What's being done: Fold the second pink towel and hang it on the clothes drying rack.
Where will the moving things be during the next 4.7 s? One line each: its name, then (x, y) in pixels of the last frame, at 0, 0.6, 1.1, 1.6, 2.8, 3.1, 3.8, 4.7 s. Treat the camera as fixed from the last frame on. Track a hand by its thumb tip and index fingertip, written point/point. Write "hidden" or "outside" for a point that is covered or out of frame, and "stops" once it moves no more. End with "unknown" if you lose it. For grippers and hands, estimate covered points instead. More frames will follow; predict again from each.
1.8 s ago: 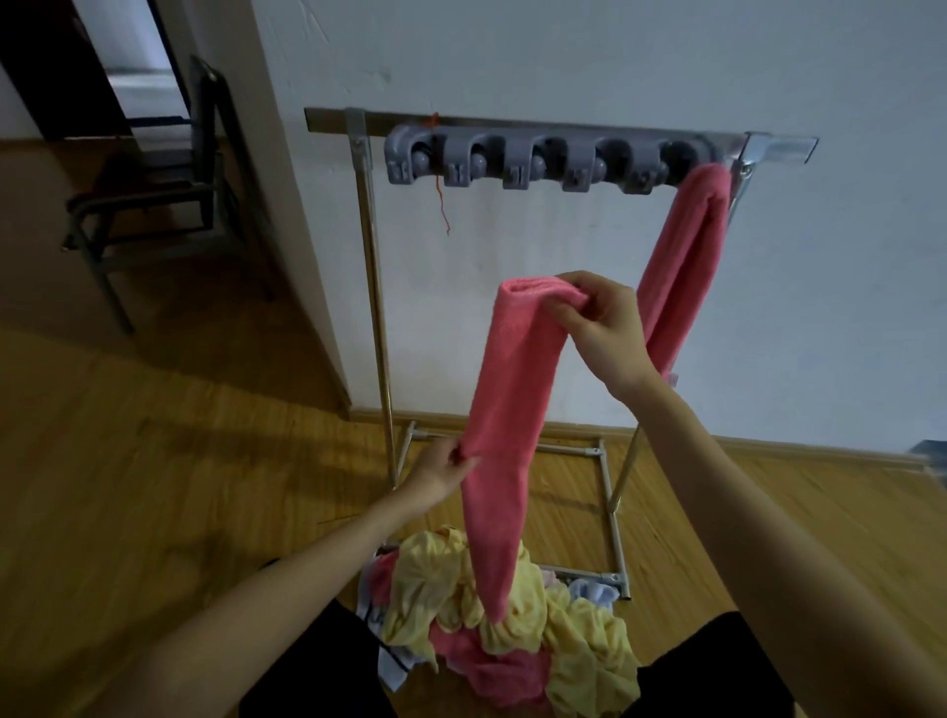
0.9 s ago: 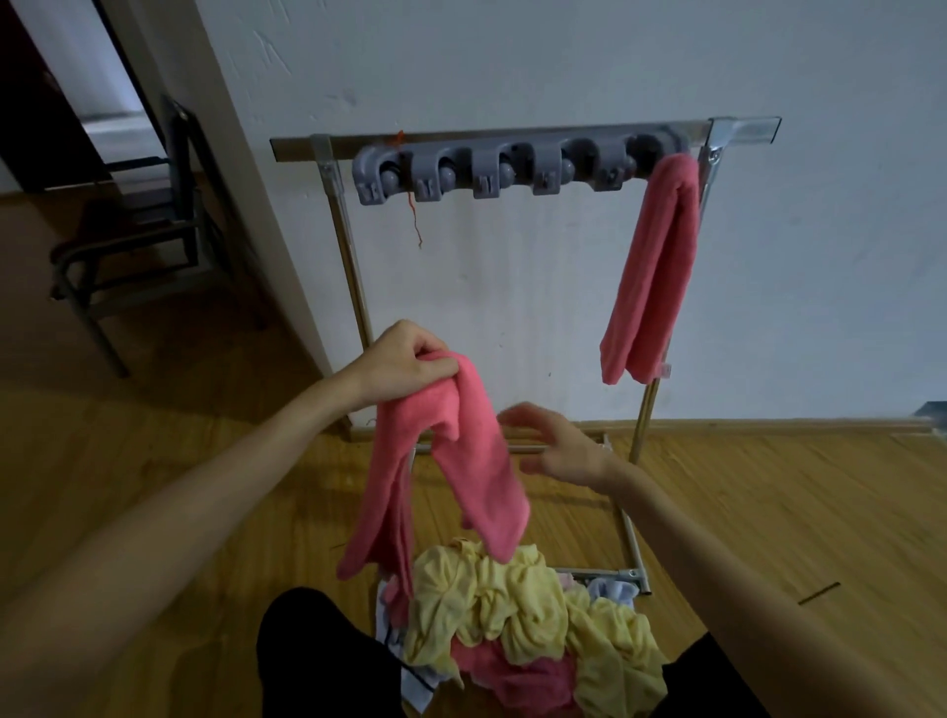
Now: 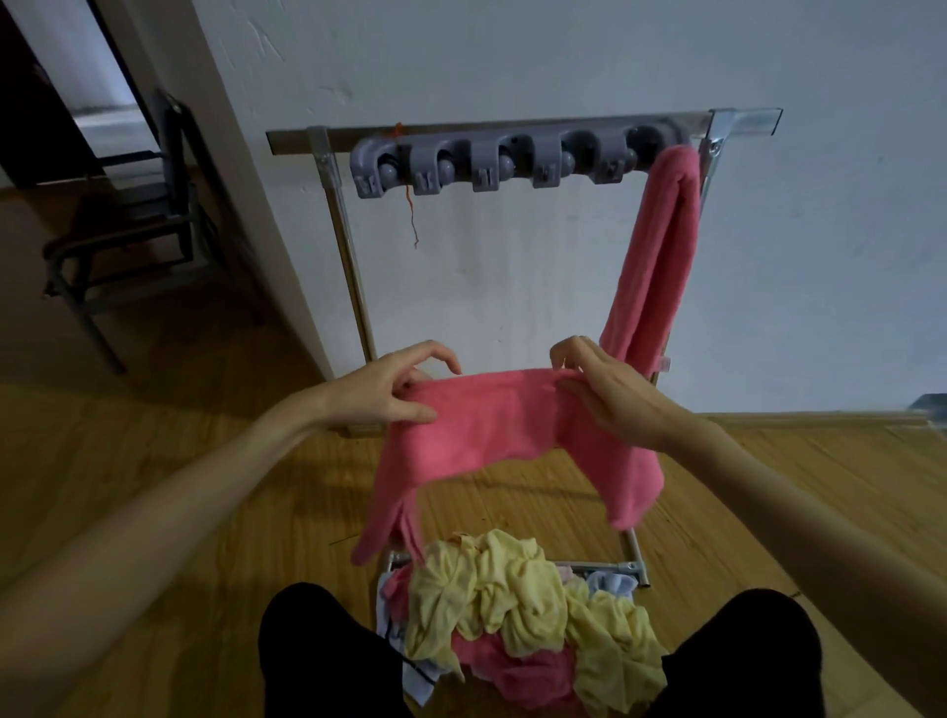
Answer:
pink towel: (503, 417) (540, 333) (623, 120) (730, 67) (672, 174) (668, 174) (661, 174) (635, 205)
left hand: (445, 411)/(461, 378) (455, 344)/(487, 317) (591, 195)/(573, 126) (636, 135)/(692, 35) (605, 240)/(625, 223) (617, 240)/(634, 210) (582, 263)/(576, 270) (595, 342)/(601, 309)
right hand: (562, 375)/(556, 370) (617, 347)/(571, 320) (721, 172)/(713, 150) (830, 126)/(821, 86) (741, 258)/(728, 238) (729, 260)/(712, 235) (687, 304)/(678, 301) (686, 378)/(676, 360)

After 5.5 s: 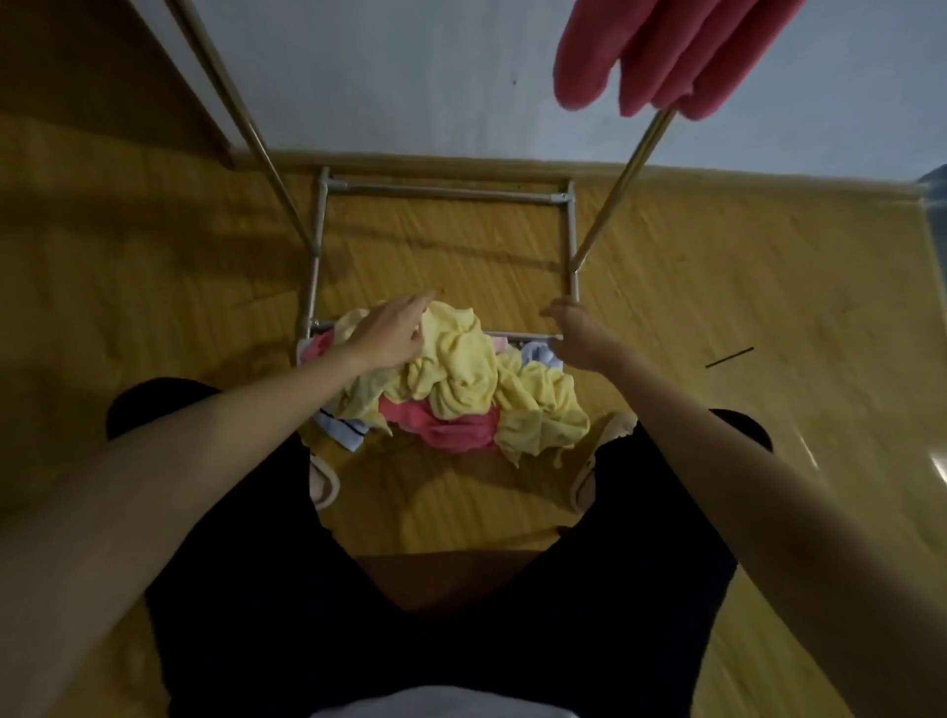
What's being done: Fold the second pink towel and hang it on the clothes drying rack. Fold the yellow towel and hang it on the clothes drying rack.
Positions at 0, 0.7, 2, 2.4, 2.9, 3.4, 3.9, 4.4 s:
yellow towel with red stripes: (377, 380) (365, 334) (373, 375) (321, 504) (286, 592) outside (332, 565) outside
left hand: (421, 331)/(433, 289) (377, 389)/(362, 380) (398, 330)/(398, 329) (359, 286)/(367, 269) (310, 244)/(316, 231) (383, 428)/(395, 354) (355, 332)/(366, 345) (308, 245)/(349, 259)
right hand: (558, 347)/(548, 319) (428, 403)/(432, 365) (440, 366)/(429, 307) (413, 405)/(400, 375) (414, 392)/(417, 388) (377, 191)/(385, 207) (469, 175)/(485, 187) (507, 263)/(512, 242)

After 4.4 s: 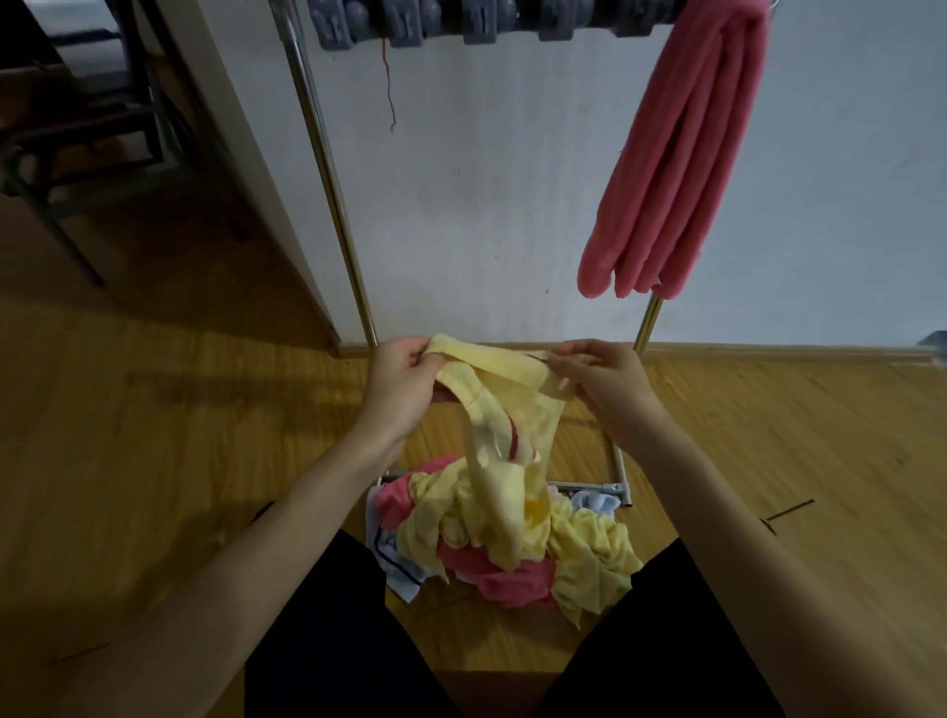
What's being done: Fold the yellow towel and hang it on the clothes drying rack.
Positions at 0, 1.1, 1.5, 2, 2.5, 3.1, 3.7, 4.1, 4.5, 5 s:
yellow towel with red stripes: (503, 429) (451, 442) (441, 443) (453, 444) (451, 444) (451, 426) (467, 419) (446, 411) (449, 414) (440, 419)
left hand: (443, 350)/(465, 353) (391, 314)/(409, 309) (395, 317)/(403, 309) (397, 299)/(400, 293) (377, 308)/(380, 304) (376, 280)/(392, 284) (382, 284)/(433, 284) (376, 305)/(434, 299) (391, 316)/(431, 274) (412, 336)/(437, 296)
right hand: (549, 367)/(551, 357) (515, 412)/(502, 403) (459, 447)/(477, 429) (472, 396)/(489, 403) (516, 366)/(531, 359) (534, 304)/(536, 271) (536, 237)/(522, 239) (508, 259)/(500, 261) (465, 318)/(456, 299) (433, 349)/(421, 314)

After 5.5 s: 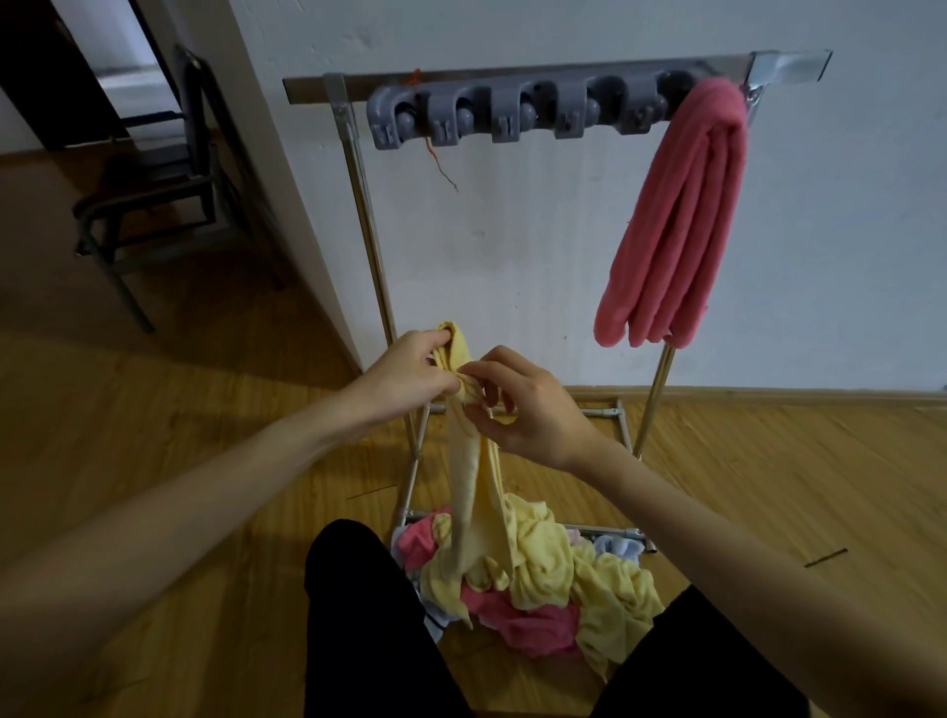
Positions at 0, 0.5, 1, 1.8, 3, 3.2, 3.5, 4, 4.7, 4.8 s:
yellow towel with red stripes: (473, 466) (489, 469) (521, 464) (495, 437) (468, 437) (469, 437) (485, 418) (524, 394) (568, 175) (574, 135)
left hand: (464, 383)/(458, 327) (448, 376)/(442, 354) (500, 337)/(477, 305) (489, 452)/(484, 421) (506, 380)/(501, 386) (495, 376)/(488, 384) (480, 370)/(471, 381) (470, 380)/(492, 374) (471, 220)/(482, 186) (487, 192)/(491, 146)
right hand: (468, 405)/(459, 369) (499, 373)/(492, 355) (542, 339)/(531, 312) (506, 320)/(497, 313) (520, 449)/(524, 396) (493, 427)/(493, 402) (511, 389)/(519, 384) (590, 376)/(556, 394) (666, 212)/(646, 199) (663, 178)/(651, 169)

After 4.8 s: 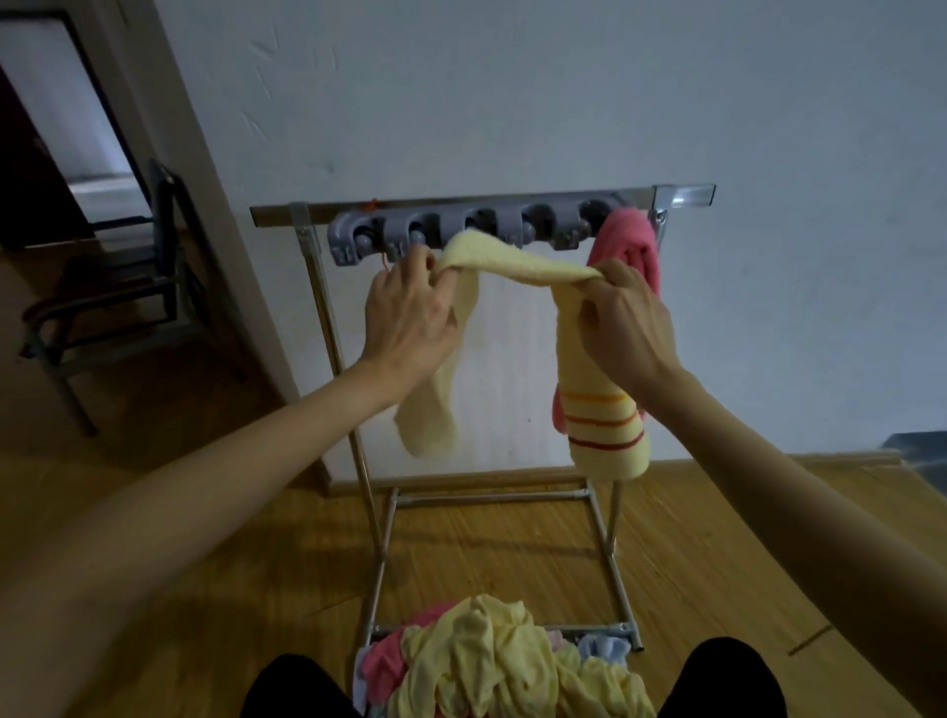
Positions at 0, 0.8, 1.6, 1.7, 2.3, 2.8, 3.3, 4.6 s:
yellow towel with red stripes: (511, 262) (591, 163) (596, 203) (596, 214) (582, 295) (567, 307) (547, 306) (538, 372)
left hand: (437, 310)/(438, 272) (509, 235)/(534, 192) (528, 271)/(561, 217) (528, 278)/(566, 227) (544, 312)/(567, 254) (557, 396)/(540, 366) (543, 411)/(529, 411) (540, 452)/(543, 419)
right hand: (590, 297)/(579, 287) (611, 238)/(606, 210) (597, 289)/(587, 241) (601, 302)/(587, 253) (599, 330)/(579, 298) (587, 348)/(607, 307) (568, 388)/(564, 392) (568, 427)/(562, 431)

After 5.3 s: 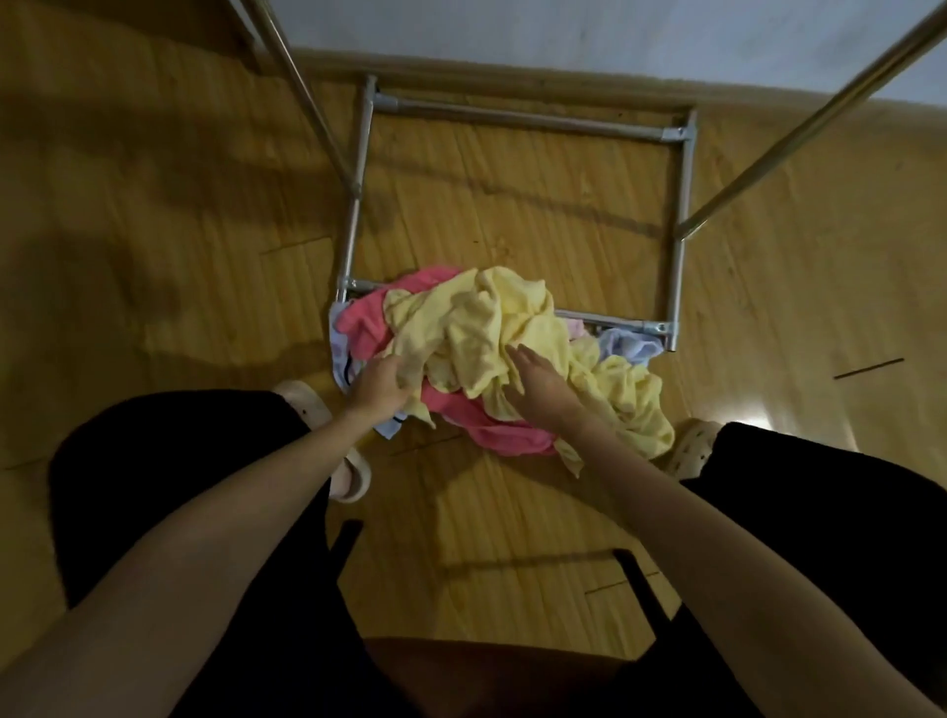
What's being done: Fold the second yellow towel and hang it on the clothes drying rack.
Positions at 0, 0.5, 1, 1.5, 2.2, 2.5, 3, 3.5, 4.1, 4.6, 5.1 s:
plain yellow towel: (451, 326) (437, 315) (446, 314) (463, 354) (581, 544) (597, 626) (558, 575) (570, 514) (388, 694) hidden outside
left hand: (407, 383)/(401, 367) (430, 366)/(413, 358) (416, 309)/(424, 307) (460, 266)/(470, 270) (512, 268)/(559, 275) (536, 485)/(619, 454) (581, 414)/(562, 356) unknown
right hand: (504, 388)/(511, 345) (468, 380)/(473, 337) (479, 359)/(478, 307) (480, 383)/(482, 335) (743, 321)/(829, 281) unknown

